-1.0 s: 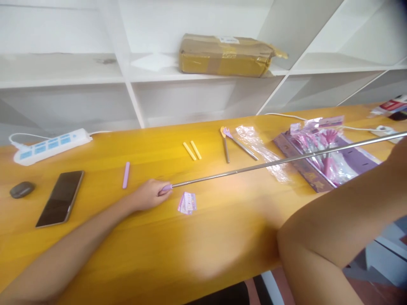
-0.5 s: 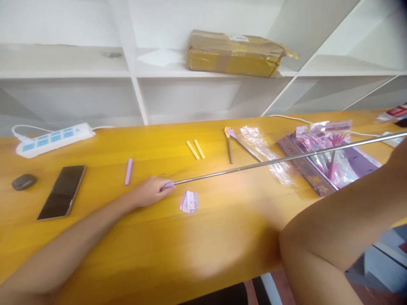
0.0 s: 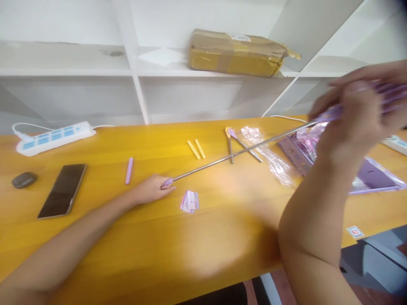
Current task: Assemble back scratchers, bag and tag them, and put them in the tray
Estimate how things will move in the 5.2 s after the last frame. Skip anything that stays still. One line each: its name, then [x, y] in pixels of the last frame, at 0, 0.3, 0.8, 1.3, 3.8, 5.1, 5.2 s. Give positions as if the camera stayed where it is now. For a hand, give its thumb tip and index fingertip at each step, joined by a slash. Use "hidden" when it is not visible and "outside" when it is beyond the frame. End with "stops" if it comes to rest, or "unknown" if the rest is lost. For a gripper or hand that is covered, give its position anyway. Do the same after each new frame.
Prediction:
purple telescopic back scratcher: [267, 141] [224, 149] [178, 170] [178, 167] [285, 162] [261, 146] [255, 146]

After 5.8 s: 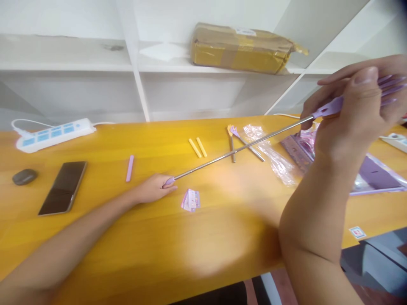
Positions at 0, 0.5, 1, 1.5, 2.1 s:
purple telescopic back scratcher: [264, 139] [183, 165] [180, 168] stops
right hand: [375, 65]/[320, 88] [201, 142]/[197, 148] [190, 147]/[190, 155] [190, 142]/[192, 156] [193, 144]/[194, 157]

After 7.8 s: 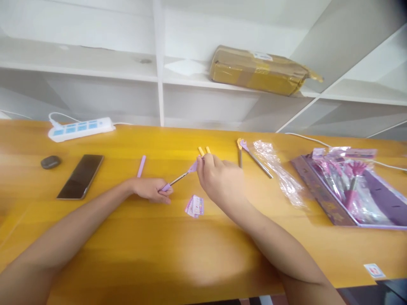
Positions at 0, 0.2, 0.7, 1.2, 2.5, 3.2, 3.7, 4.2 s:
purple telescopic back scratcher: [179, 178] [178, 179] [180, 178] [184, 181] [184, 181] [184, 181] [185, 162] [189, 167]
clear plastic bag: [279, 173] [279, 173] [279, 173] [279, 173] [279, 173] [276, 173] [280, 112] [204, 141]
left hand: [171, 205]/[159, 193] [171, 204]/[160, 193] [172, 204]/[160, 192] [174, 204]/[163, 192] [174, 204]/[163, 193] [174, 203]/[163, 192] [181, 189]/[184, 172] [186, 197]/[183, 199]
right hand: [198, 158]/[209, 169] [197, 159]/[208, 172] [198, 161]/[210, 169] [208, 185]/[215, 180] [273, 158]/[289, 156] [267, 166]/[279, 170] [283, 130]/[282, 137] [201, 152]/[199, 151]

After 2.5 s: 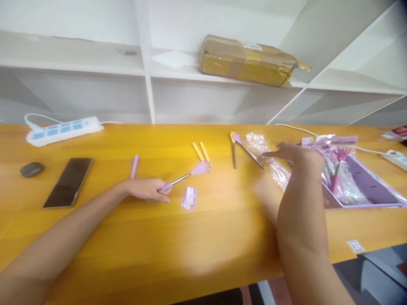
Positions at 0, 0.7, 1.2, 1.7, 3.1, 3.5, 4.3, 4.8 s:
purple telescopic back scratcher: [179, 180] [180, 180] [179, 160] [183, 165] [244, 141] [198, 205] [200, 202] [206, 200]
clear plastic bag: [272, 164] [270, 165] [275, 104] [197, 138] [157, 143] [179, 159] [177, 163] [170, 159]
left hand: [170, 204]/[159, 193] [171, 203]/[159, 192] [177, 188]/[179, 171] [182, 196]/[180, 197] [181, 194]/[179, 188] [184, 189]/[178, 186] [182, 181]/[177, 184] [177, 174]/[172, 179]
right hand: [266, 150]/[280, 148] [260, 159]/[271, 162] [275, 123]/[274, 130] [194, 149]/[193, 148] [245, 134]/[231, 143] [192, 206]/[184, 195] [191, 205]/[190, 194] [199, 198]/[198, 197]

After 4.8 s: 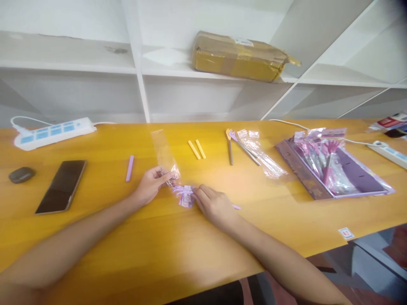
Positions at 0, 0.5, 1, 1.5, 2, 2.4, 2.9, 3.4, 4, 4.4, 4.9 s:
purple telescopic back scratcher: [203, 197] [203, 195] [203, 195] [197, 190] [187, 188] [179, 177] [171, 174] [173, 172] [172, 170] stops
clear plastic bag: [165, 158] [164, 159] [162, 158] [158, 154] [146, 152] [143, 153] [156, 157] [169, 166] [170, 165] [169, 165] [168, 161]
left hand: [173, 173]/[169, 178] [176, 176]/[173, 178] [177, 177]/[179, 180] [176, 176]/[176, 176] [180, 187]/[181, 186] [167, 165]/[171, 170] [168, 167]/[170, 172] [187, 200]/[192, 197] [186, 194]/[189, 188] [186, 198]/[188, 194] [189, 208]/[191, 201]
right hand: [196, 196]/[196, 195] [197, 194]/[194, 190] [196, 194]/[196, 191] [194, 193]/[197, 185] [191, 196]/[192, 201] [196, 194]/[194, 186] [198, 208]/[196, 203] [189, 213]/[192, 196] [194, 211]/[190, 210] [190, 207]/[189, 206] [189, 205]/[191, 205]

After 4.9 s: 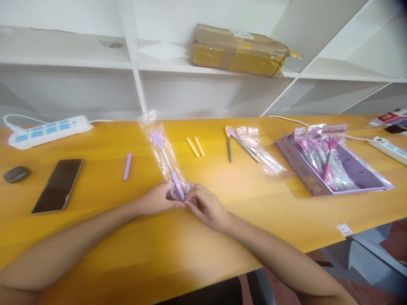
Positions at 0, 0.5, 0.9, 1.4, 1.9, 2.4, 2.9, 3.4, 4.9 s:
purple telescopic back scratcher: [169, 166] [171, 170] [172, 172] [173, 172] [191, 208] [185, 236] [187, 244] [187, 243] [186, 246]
clear plastic bag: [165, 159] [168, 164] [170, 165] [171, 166] [190, 211] [185, 236] [186, 242] stops
left hand: [187, 206]/[189, 199] [188, 207]/[188, 206] [185, 210]/[186, 205] [185, 210]/[189, 205] [184, 231]/[180, 229] [177, 178]/[174, 173] [178, 183]/[178, 180] [181, 190]/[180, 185] [179, 183]/[181, 182]
right hand: [187, 203]/[188, 203] [186, 206]/[188, 209] [186, 203]/[188, 211] [188, 202]/[191, 211] [189, 201]/[187, 207] [188, 204]/[191, 212] [209, 163]/[204, 163] [233, 154]/[228, 154] [196, 180]/[195, 179]

